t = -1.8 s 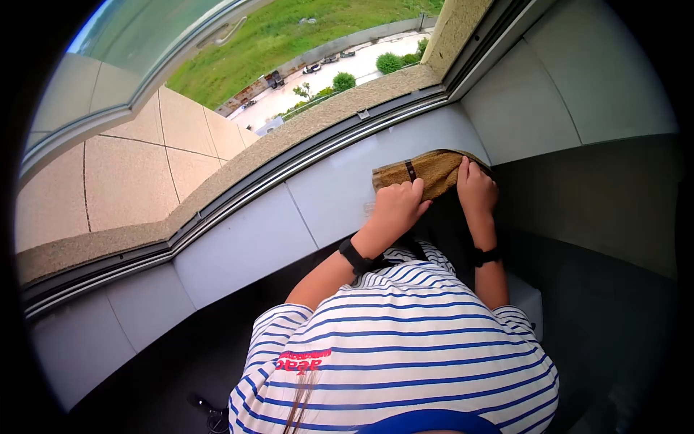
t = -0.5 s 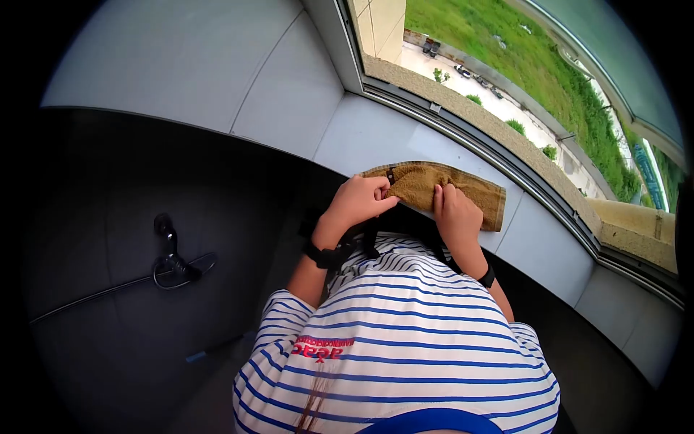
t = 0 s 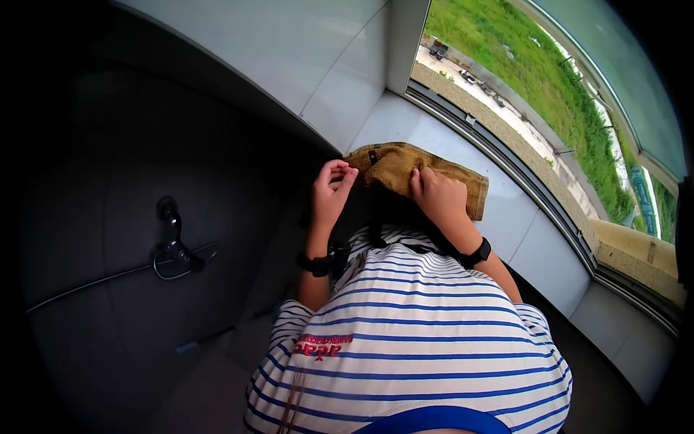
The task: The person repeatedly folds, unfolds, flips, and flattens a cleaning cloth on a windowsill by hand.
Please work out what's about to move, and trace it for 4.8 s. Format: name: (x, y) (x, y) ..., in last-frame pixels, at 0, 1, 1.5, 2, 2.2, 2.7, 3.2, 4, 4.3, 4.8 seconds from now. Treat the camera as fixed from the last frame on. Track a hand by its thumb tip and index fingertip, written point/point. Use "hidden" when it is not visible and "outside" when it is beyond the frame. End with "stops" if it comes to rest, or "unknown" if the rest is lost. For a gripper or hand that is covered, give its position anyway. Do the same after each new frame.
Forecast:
brown cleaning cloth: (410, 171) (415, 174) (402, 163) (438, 179) (458, 188) (469, 196) (553, 174) (501, 216) stops
left hand: (354, 169)/(348, 163) (358, 163)/(344, 167) (342, 145)/(326, 145) (388, 168)/(379, 166) (413, 153)/(415, 137) (404, 163)/(407, 141) (458, 103)/(479, 98) (438, 214)/(446, 201) (457, 156)/(463, 136) (453, 149)/(453, 141)
right hand: (414, 172)/(426, 187) (417, 184)/(430, 194) (391, 175)/(406, 179) (435, 187)/(452, 185) (472, 202)/(484, 195) (522, 214)/(529, 202) (595, 227)/(600, 223) (532, 276)/(536, 268) (548, 232)/(553, 226) (554, 235)/(555, 234)

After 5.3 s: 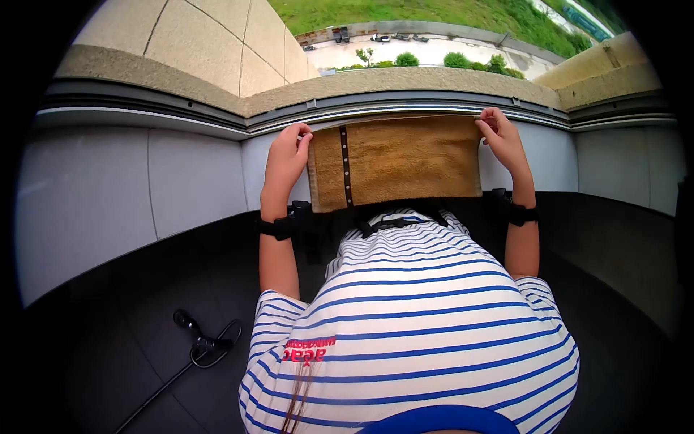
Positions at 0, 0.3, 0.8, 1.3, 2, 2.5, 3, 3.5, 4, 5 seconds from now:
brown cleaning cloth: (396, 161) (397, 159) (395, 159) (396, 159) (394, 159) (394, 123) (399, 148) (403, 161) (404, 146) (344, 159)
left hand: (309, 134)/(307, 132) (316, 135)/(310, 127) (307, 136)/(306, 130) (316, 145)/(308, 138) (308, 138)/(306, 130) (299, 165)/(301, 157) (324, 192)/(329, 184) (328, 193)/(333, 188) (379, 162)/(374, 134) (323, 179)/(317, 154)
right hand: (476, 122)/(479, 121) (464, 118)/(469, 116) (462, 122)/(467, 124) (459, 118)/(466, 123) (461, 129)/(469, 128) (497, 139)/(496, 126) (486, 177)/(478, 161) (492, 180)/(488, 174) (453, 155)/(456, 127) (371, 168)/(378, 136)

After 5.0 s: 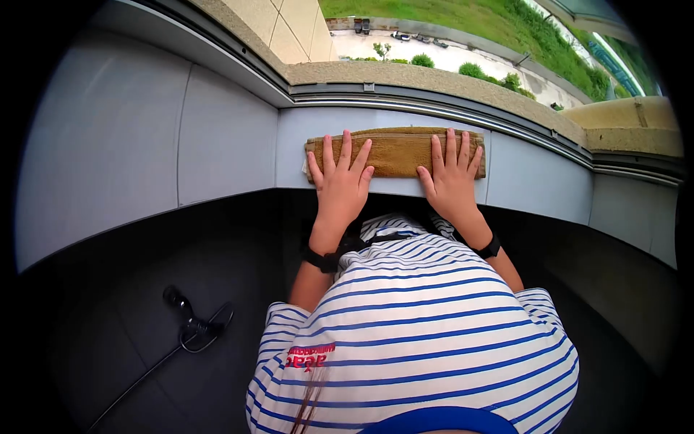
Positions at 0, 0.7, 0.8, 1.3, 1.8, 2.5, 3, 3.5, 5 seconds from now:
brown cleaning cloth: (396, 153) (354, 139) (355, 138) (447, 142) (455, 149) (418, 135) (426, 137) (437, 141) (480, 149)
left hand: (370, 168)/(368, 141) (326, 150)/(324, 125) (331, 146)/(327, 121) (420, 146)/(425, 121) (433, 157)/(436, 135) (381, 131)/(396, 115) (405, 139)/(416, 117) (415, 141)/(429, 120) (464, 154)/(476, 131)
right hand: (420, 167)/(434, 137) (365, 154)/(370, 122) (366, 155)/(371, 123) (470, 159)/(482, 134) (453, 156)/(455, 135) (413, 135)/(415, 112) (428, 141)/(427, 117) (441, 143)/(439, 120) (484, 149)/(487, 129)

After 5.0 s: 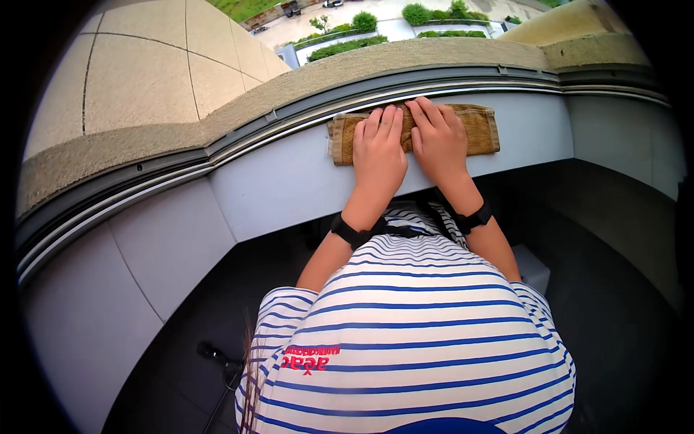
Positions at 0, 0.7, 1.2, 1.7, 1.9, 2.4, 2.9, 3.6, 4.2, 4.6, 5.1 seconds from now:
brown cleaning cloth: (410, 129) (404, 145) (406, 140) (450, 127) (448, 129) (400, 138) (372, 153) (371, 149) (371, 136) stops
left hand: (394, 141)/(398, 111) (365, 160)/(371, 133) (373, 150)/(377, 122) (431, 131)/(439, 106) (428, 133)/(435, 108) (361, 155)/(363, 129) (333, 174)/(332, 152) (328, 160)/(323, 155) (314, 142)/(310, 137) (313, 138)/(310, 132) (322, 152)/(321, 146)
right hand: (416, 126)/(411, 103) (390, 150)/(384, 127) (401, 136)/(390, 120) (459, 121)/(451, 102) (458, 123)/(447, 102) (379, 150)/(373, 123) (349, 171)/(341, 153) (346, 156)/(337, 148) (330, 139)/(326, 132) (330, 135)/(324, 129) (339, 149)/(331, 144)

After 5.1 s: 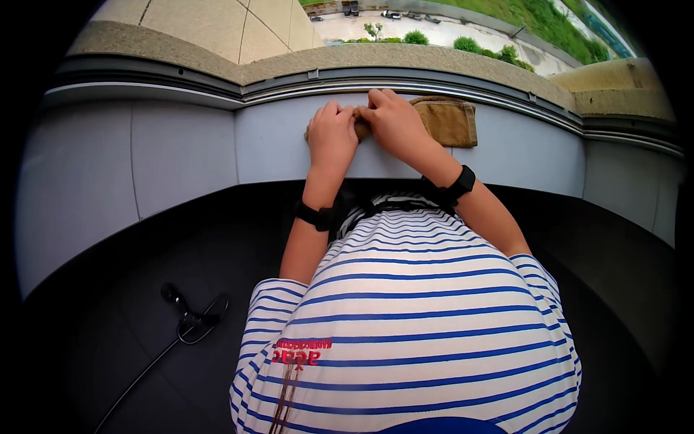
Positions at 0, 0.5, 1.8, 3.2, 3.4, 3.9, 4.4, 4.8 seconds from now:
brown cleaning cloth: (399, 119) (406, 140) (399, 140) (416, 95) (407, 94) (321, 95) (326, 96) (360, 93)
left hand: (351, 119)/(352, 113) (360, 146)/(356, 134) (359, 141)/(355, 126) (405, 107)/(404, 75) (389, 106)/(393, 78) (297, 109)/(297, 83) (299, 106)/(297, 80) (328, 104)/(329, 76)
right hand: (368, 119)/(362, 113) (378, 144)/(374, 133) (405, 131)/(401, 111) (447, 117)/(455, 84) (433, 111)/(445, 82) (343, 113)/(334, 95) (360, 109)/(340, 96) (403, 108)/(386, 96)

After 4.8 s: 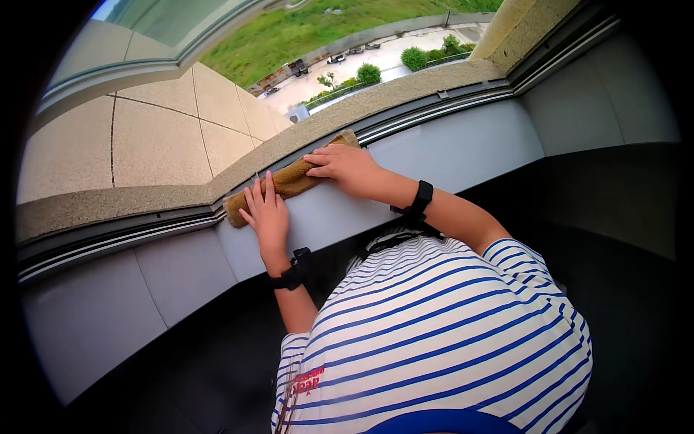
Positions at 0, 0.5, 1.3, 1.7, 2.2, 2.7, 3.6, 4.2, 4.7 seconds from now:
brown cleaning cloth: (293, 179) (458, 110) (473, 153) (464, 148) (423, 162) (427, 161) (431, 152) (404, 123) (388, 125)
left hand: (276, 196)/(267, 173) (449, 152)/(454, 120) (451, 185)/(460, 171) (443, 184)/(454, 159) (373, 199)/(387, 171) (359, 181)/(352, 171) (344, 168)/(341, 162) (389, 135)/(367, 113) (365, 144)/(361, 127)
right hand: (329, 176)/(311, 173) (494, 118)/(484, 106) (505, 163)/(507, 154) (475, 144)/(491, 122) (447, 163)/(445, 143) (477, 130)/(476, 116) (503, 125)/(495, 113) (437, 116)/(437, 86) (432, 114)/(431, 100)

